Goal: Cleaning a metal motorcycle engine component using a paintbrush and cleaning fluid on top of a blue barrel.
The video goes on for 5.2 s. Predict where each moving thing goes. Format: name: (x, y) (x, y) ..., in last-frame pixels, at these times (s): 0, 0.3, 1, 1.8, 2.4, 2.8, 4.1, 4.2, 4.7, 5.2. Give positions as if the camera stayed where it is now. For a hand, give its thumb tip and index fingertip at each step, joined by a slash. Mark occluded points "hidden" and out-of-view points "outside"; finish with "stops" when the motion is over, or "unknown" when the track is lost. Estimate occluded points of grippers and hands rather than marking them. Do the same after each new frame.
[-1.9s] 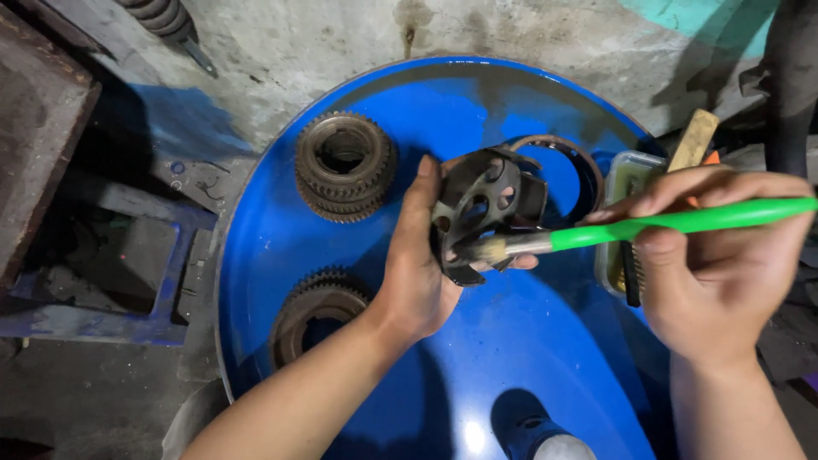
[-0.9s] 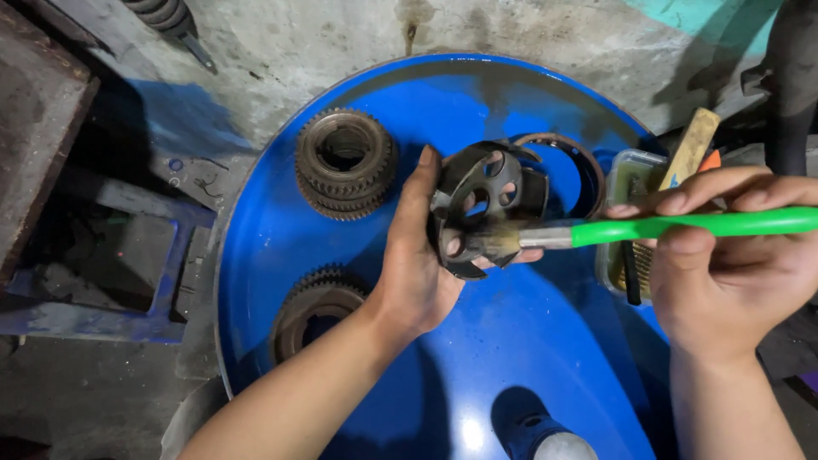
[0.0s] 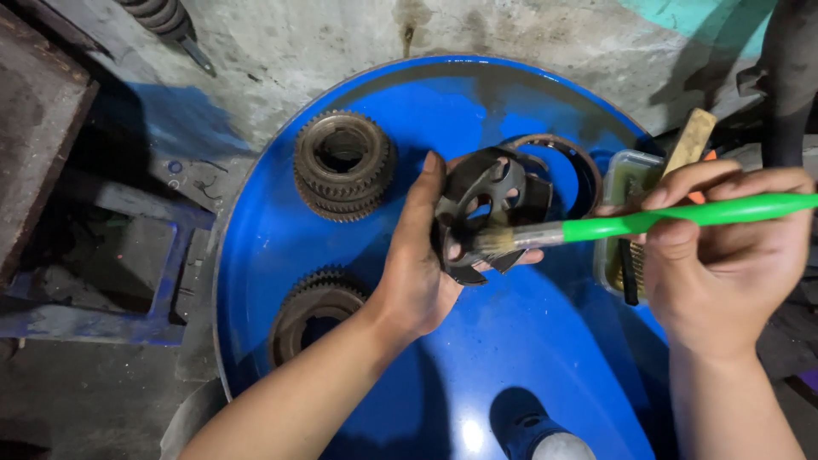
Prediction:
round perforated metal clutch basket: (489, 212) (486, 210) (488, 210) (483, 208) (485, 210) (482, 209) (483, 200) (482, 198) (477, 195) (474, 194)
green-handled paintbrush: (638, 224) (656, 225) (620, 230) (637, 235) (651, 229) (653, 237) (642, 229) (654, 217) (650, 213) (652, 203)
left hand: (431, 158)/(522, 170) (428, 156)/(511, 169) (433, 159)/(508, 163) (421, 156)/(504, 161) (425, 157)/(509, 160) (414, 157)/(502, 160) (414, 157)/(499, 138) (412, 153)/(503, 135) (407, 152)/(504, 144) (403, 151)/(492, 134)
right hand: (672, 222)/(726, 197) (718, 225)/(745, 198) (644, 232)/(697, 200) (685, 231)/(730, 207) (707, 236)/(753, 215) (707, 251)/(761, 215) (670, 245)/(737, 216) (687, 231)/(759, 195) (676, 225)/(761, 180) (688, 215)/(767, 190)

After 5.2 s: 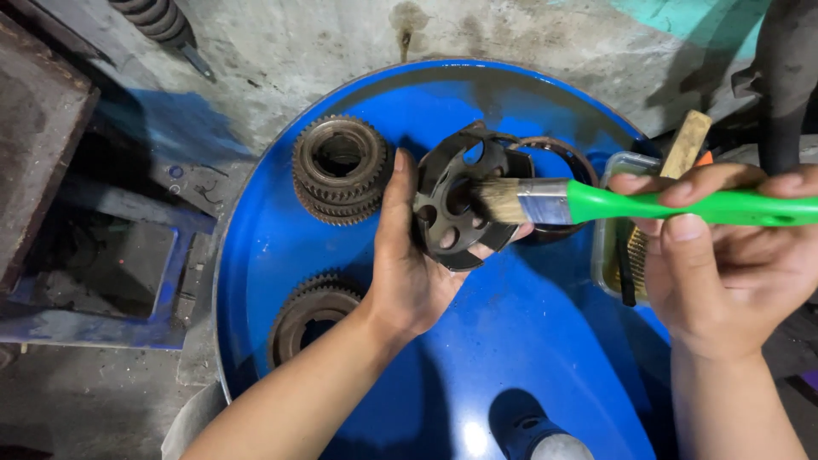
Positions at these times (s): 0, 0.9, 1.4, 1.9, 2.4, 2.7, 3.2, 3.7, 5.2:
green-handled paintbrush: (647, 206) (651, 223) (635, 243) (616, 239) (623, 224) (618, 235) (624, 233) (646, 217) (654, 215)
left hand: (400, 156)/(488, 139) (410, 160)/(492, 150) (416, 162)/(509, 151) (415, 164)/(513, 167) (418, 163)/(504, 163) (421, 164)/(514, 167) (416, 168)/(501, 164) (412, 166)/(494, 148) (418, 163)/(511, 157)
right hand: (682, 216)/(758, 192) (693, 236)/(778, 195) (666, 253)/(743, 222) (639, 257)/(708, 215) (649, 235)/(721, 203) (646, 248)/(712, 210) (649, 243)/(727, 209) (675, 231)/(752, 197) (693, 228)/(781, 196)

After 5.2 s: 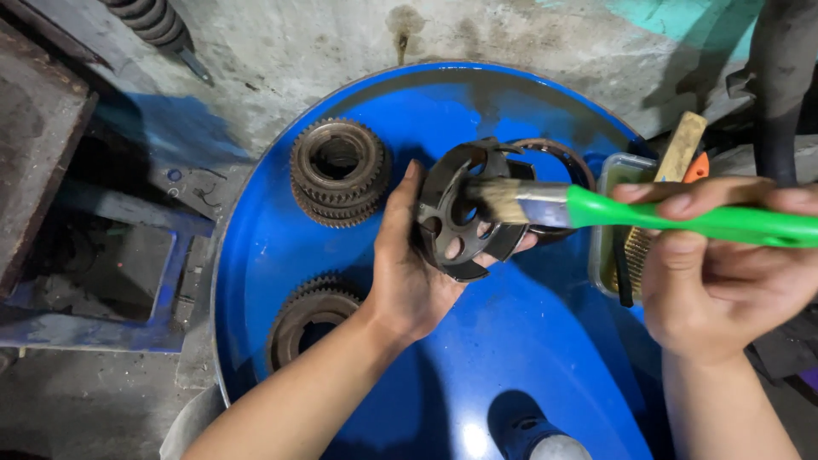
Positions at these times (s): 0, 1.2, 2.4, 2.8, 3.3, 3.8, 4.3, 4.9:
green-handled paintbrush: (647, 215) (622, 240) (620, 244) (608, 249) (607, 242) (637, 221) (652, 220) (623, 253)
left hand: (413, 165)/(506, 158) (404, 171)/(491, 153) (404, 167)/(496, 166) (410, 168)/(501, 166) (411, 169)/(487, 165) (410, 170)/(481, 177) (407, 165)/(490, 138) (403, 169)/(491, 151)
right hand: (685, 228)/(770, 195) (645, 246)/(720, 222) (639, 252)/(721, 229) (625, 273)/(702, 235) (628, 258)/(698, 230) (671, 234)/(766, 157) (690, 235)/(775, 197) (641, 262)/(719, 241)

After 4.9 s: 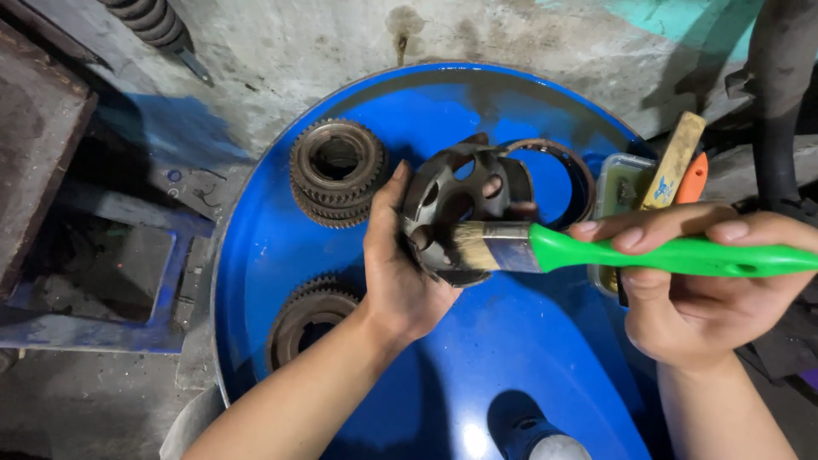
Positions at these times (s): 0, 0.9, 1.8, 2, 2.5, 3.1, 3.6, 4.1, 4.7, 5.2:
green-handled paintbrush: (621, 253) (614, 261) (626, 258) (630, 278) (621, 280) (651, 221) (646, 228) (667, 229) (617, 250) (641, 250)
left hand: (401, 169)/(489, 151) (392, 167)/(481, 165) (387, 164)/(470, 153) (390, 166)/(484, 154) (398, 166)/(487, 167) (404, 163)/(498, 153) (395, 166)/(492, 161) (390, 157)/(495, 145) (404, 161)/(506, 150) (396, 165)/(514, 168)
right hand: (639, 262)/(716, 241) (629, 278)/(709, 255) (642, 283)/(729, 272) (661, 302)/(750, 271) (634, 304)/(723, 288) (689, 240)/(791, 199) (691, 245)/(799, 201) (711, 256)/(702, 240) (638, 269)/(715, 251) (681, 280)/(765, 243)

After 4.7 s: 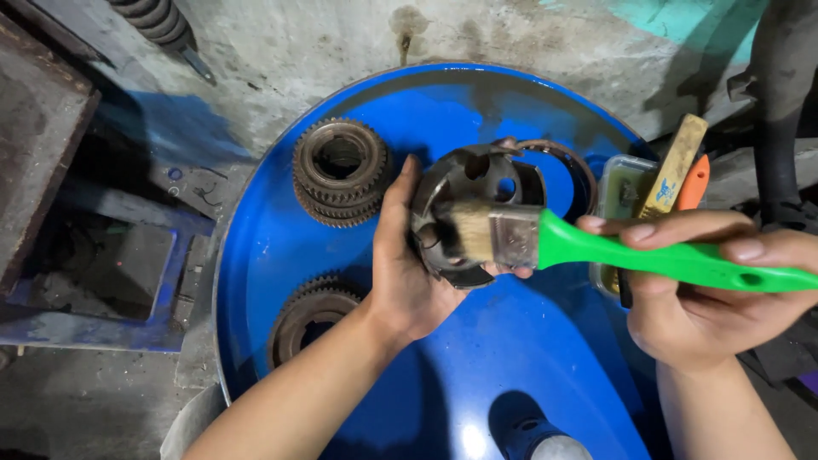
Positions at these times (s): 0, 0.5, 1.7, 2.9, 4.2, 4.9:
green-handled paintbrush: (624, 252) (648, 252) (648, 239) (669, 221) (656, 248) (654, 247)
left hand: (410, 161)/(513, 151) (403, 164)/(520, 169) (410, 162)/(522, 166) (412, 161)/(530, 170) (415, 163)/(512, 169) (410, 162)/(523, 170)
right hand: (644, 271)/(724, 254) (688, 282)/(775, 246) (693, 254)/(796, 206) (719, 238)/(795, 199) (705, 268)/(800, 229) (712, 254)/(804, 219)

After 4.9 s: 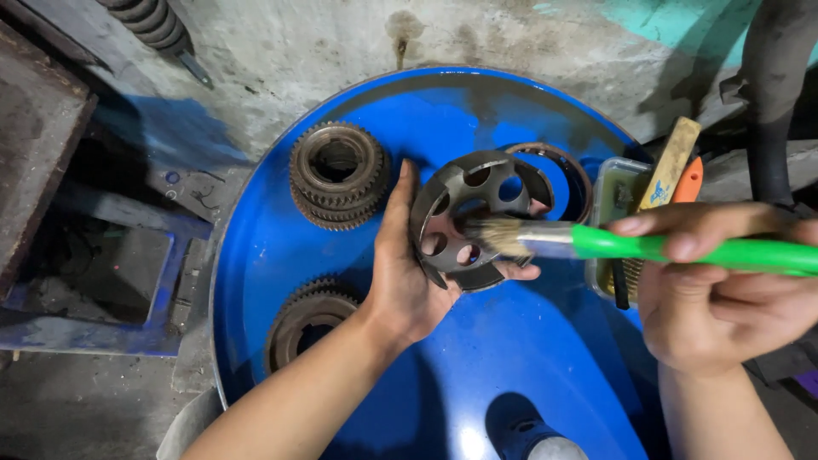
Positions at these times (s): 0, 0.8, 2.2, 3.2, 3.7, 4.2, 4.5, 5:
green-handled paintbrush: (649, 248) (641, 252) (619, 270) (629, 254) (609, 229) (611, 221) (611, 219) (596, 223)
left hand: (408, 165)/(520, 172) (411, 163)/(507, 158) (420, 164)/(539, 190) (399, 164)/(514, 170) (398, 165)/(510, 168) (398, 163)/(511, 163) (392, 163)/(513, 171) (397, 161)/(522, 171)
right hand: (707, 255)/(796, 220) (681, 266)/(766, 250) (612, 326)/(687, 333) (653, 283)/(735, 259) (642, 250)/(706, 204) (678, 218)/(689, 191) (683, 213)/(673, 192) (659, 211)/(658, 201)

